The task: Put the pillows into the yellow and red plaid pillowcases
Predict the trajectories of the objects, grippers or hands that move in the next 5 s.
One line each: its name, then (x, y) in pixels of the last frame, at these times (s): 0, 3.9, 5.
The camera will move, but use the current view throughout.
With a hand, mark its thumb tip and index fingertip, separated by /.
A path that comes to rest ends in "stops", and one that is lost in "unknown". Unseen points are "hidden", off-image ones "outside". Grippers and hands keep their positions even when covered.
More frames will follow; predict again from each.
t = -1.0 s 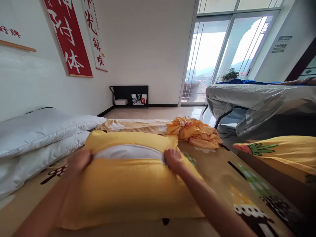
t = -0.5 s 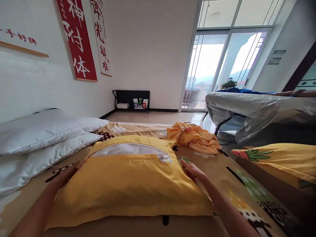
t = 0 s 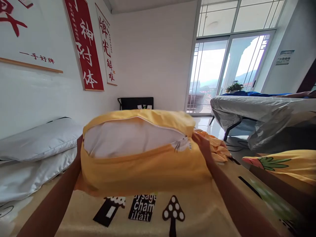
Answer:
white pillow in yellow pillowcase: (138, 151) (140, 140) (142, 142)
right hand: (190, 133)/(188, 135) (217, 115)/(216, 118) (230, 96)/(231, 100)

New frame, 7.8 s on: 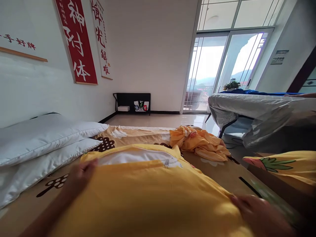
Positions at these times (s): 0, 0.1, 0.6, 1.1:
white pillow in yellow pillowcase: (141, 191) (137, 194) (129, 192) (132, 184)
left hand: (98, 163)/(93, 177) (113, 181)/(111, 193) (167, 191)/(165, 189) (173, 191)/(172, 186)
right hand: (227, 199)/(230, 212) (228, 210)/(233, 222) (169, 165)/(171, 166) (169, 168)/(170, 172)

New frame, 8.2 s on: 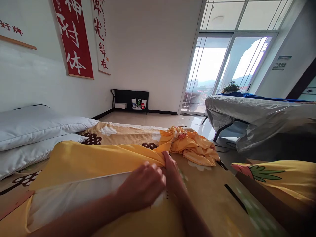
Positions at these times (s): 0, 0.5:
left hand: (159, 182)/(164, 176) (162, 177)/(166, 165)
right hand: (161, 165)/(159, 160) (167, 161)/(166, 154)

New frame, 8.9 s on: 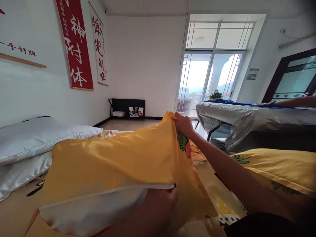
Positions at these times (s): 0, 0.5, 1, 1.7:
white pillow in yellow pillowcase: (118, 184) (130, 153) (144, 148) (146, 146)
left hand: (169, 199)/(176, 193) (146, 164)/(152, 159) (152, 159)/(152, 162) (210, 204)/(220, 195)
right hand: (176, 115)/(179, 117) (178, 70)/(181, 76) (155, 82)/(163, 81) (172, 79)/(174, 81)

